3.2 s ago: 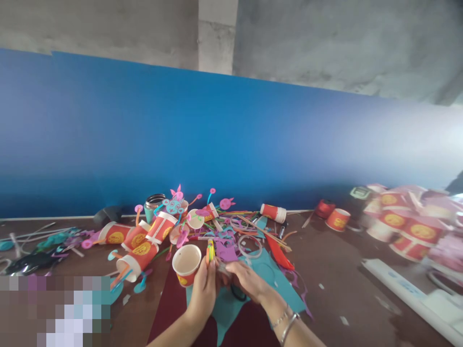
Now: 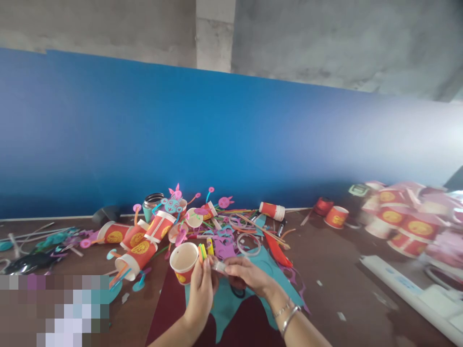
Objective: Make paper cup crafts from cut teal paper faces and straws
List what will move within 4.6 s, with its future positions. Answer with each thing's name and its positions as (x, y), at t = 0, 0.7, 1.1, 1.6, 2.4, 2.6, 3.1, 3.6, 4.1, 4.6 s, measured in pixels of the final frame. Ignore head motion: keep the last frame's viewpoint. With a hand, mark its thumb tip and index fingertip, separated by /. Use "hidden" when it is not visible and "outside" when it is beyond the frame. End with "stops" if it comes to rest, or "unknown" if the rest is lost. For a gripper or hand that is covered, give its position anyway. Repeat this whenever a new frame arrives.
bundle of colored straws: (203, 258) (206, 259) (208, 260) (205, 258) (205, 258) (208, 259) (206, 259) (213, 262) (207, 259) (206, 259)

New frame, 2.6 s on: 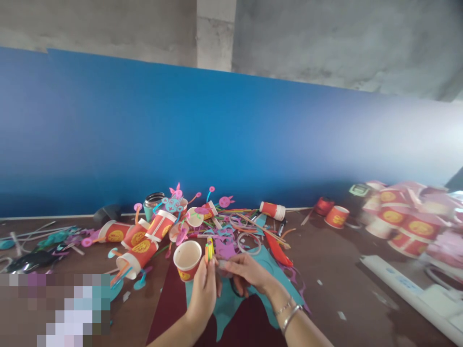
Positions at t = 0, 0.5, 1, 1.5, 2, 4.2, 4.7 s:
bundle of colored straws: (209, 258) (206, 258) (214, 261) (208, 258) (206, 258) (215, 266) (212, 265)
left hand: (216, 260)/(219, 265) (213, 259)/(216, 264) (220, 263)/(224, 265) (214, 259)/(218, 264) (213, 258)/(218, 263) (225, 266)/(224, 259) (223, 265)/(220, 255)
right hand: (223, 263)/(226, 279) (229, 273)/(223, 279) (227, 266)/(233, 280) (228, 271)/(227, 281) (228, 273)/(223, 278) (234, 266)/(230, 274) (236, 267)/(229, 274)

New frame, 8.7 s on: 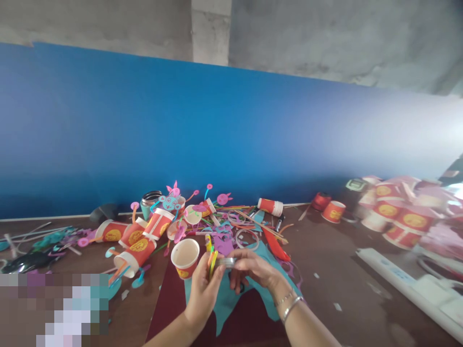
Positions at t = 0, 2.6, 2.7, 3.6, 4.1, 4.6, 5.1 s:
bundle of colored straws: (213, 265) (211, 259) (211, 259) (213, 258) (218, 266) (221, 273) (223, 271)
roll of clear tape: (228, 262) (230, 258) (229, 257) (238, 255) (240, 259) (242, 264) (241, 265)
right hand: (235, 266)/(227, 269) (225, 266)/(233, 265) (226, 262)/(231, 260) (230, 250)/(226, 252) (228, 248)/(229, 255) stops

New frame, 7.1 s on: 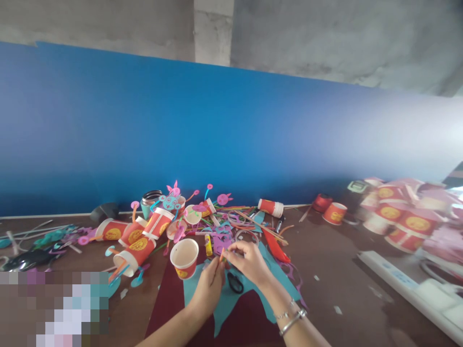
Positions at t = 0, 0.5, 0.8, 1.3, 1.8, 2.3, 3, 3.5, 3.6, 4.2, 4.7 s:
bundle of colored straws: (221, 266) (224, 267) (226, 271) (225, 281) (224, 280) (222, 266) (226, 266) (228, 267) (230, 268) (234, 275) (233, 278)
roll of clear tape: hidden (239, 264) (239, 266) (240, 269) (239, 268) (237, 264) (235, 266) (237, 263) (238, 264) (233, 260) (229, 255)
left hand: (227, 262)/(226, 272) (226, 259)/(230, 273) (233, 264)/(234, 279) (229, 267)/(230, 281) (228, 266)/(229, 280) (225, 258)/(227, 273) (228, 260)/(229, 270) (231, 261)/(236, 270) (231, 261)/(237, 270) (238, 271)/(239, 286) (237, 268)/(237, 286)
right hand: (223, 251)/(225, 258) (231, 247)/(226, 248) (224, 253)/(227, 266) (237, 263)/(229, 258) (237, 254)/(227, 250) (235, 261)/(228, 249) (232, 258)/(226, 256) (237, 246)/(227, 251) (235, 251)/(225, 251) (234, 252)/(224, 253) (231, 254)/(223, 244)

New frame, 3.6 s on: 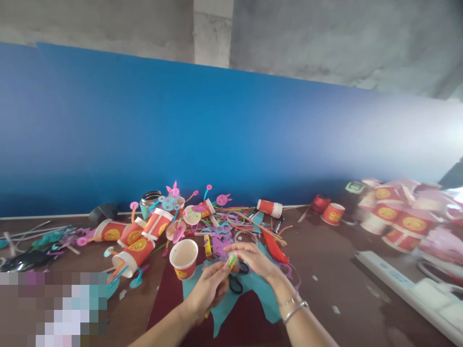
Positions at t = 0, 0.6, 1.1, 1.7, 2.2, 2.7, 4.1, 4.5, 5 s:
bundle of colored straws: (229, 268) (233, 275) (232, 279) (231, 278) (230, 279) (216, 281) (220, 273) (219, 281) (223, 262)
roll of clear tape: (237, 264) (232, 261) (228, 255) (225, 256) (226, 255) (228, 256) (231, 261) hidden hidden
left hand: (230, 261)/(236, 270) (237, 271)/(238, 287) (236, 269)/(236, 287) (236, 270)/(235, 288) (238, 270)/(235, 290) (225, 257)/(227, 270) (223, 257)/(228, 271) (224, 265)/(223, 279) (226, 262)/(227, 257)
right hand: (234, 252)/(224, 251) (233, 252)/(223, 253) (230, 254)/(222, 244) (225, 256)/(220, 247) (227, 251)/(222, 244) (229, 251)/(224, 242) (228, 257)/(221, 254) (229, 262)/(221, 257) (229, 261)/(220, 244)

